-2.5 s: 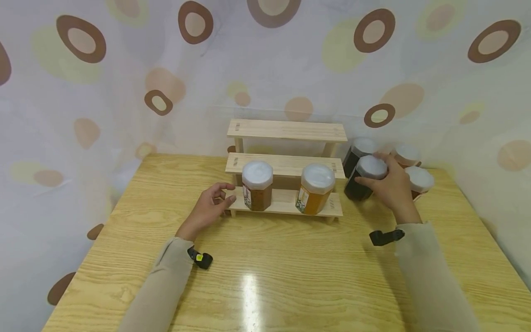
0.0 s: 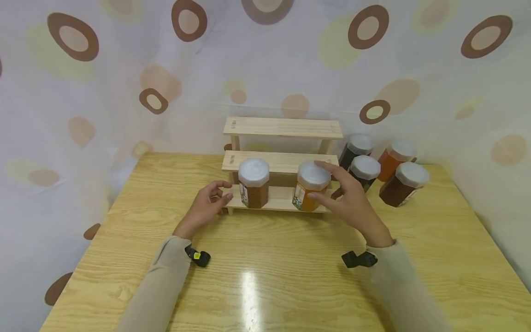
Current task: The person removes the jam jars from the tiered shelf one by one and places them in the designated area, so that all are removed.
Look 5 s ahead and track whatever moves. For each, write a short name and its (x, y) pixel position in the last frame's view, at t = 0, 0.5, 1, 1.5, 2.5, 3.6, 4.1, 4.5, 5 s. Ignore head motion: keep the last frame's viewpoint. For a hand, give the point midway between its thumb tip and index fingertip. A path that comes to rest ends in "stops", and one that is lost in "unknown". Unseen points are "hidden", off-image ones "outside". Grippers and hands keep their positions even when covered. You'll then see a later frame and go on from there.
yellow-orange jam jar: (311, 185) (311, 186) (327, 187) (345, 186) (392, 193) (413, 207) stops
right hand: (318, 179) (312, 177) (328, 179) (348, 178) (394, 185) (419, 197) (422, 198) stops

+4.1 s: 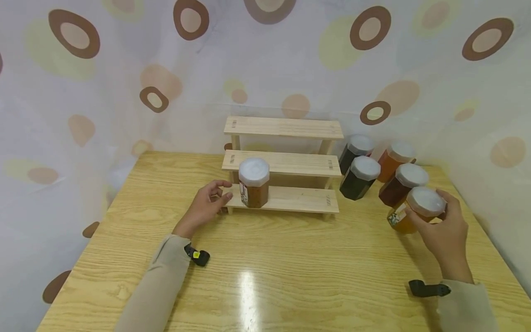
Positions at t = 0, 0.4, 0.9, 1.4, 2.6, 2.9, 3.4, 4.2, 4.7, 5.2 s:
brown jam jar: (254, 183) (254, 183) (254, 183) (254, 183) (254, 183) (254, 183) (254, 183) (253, 182) (258, 185) (277, 184)
right hand: (422, 199) (423, 199) (424, 200) (426, 192) (329, 183) (299, 183) (266, 182) (256, 174) (260, 175) (279, 174)

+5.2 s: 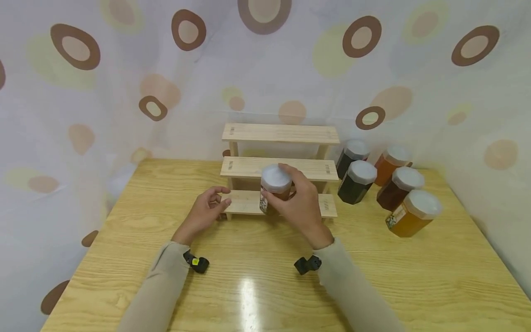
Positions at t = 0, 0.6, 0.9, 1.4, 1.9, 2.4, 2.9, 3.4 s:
brown jam jar: (275, 189) (297, 189) (310, 188) (333, 189) (355, 186) (359, 199) (358, 203) (357, 203)
right hand: (276, 179) (298, 179) (311, 176) (335, 177) (358, 178) (364, 188) (360, 191) (361, 191)

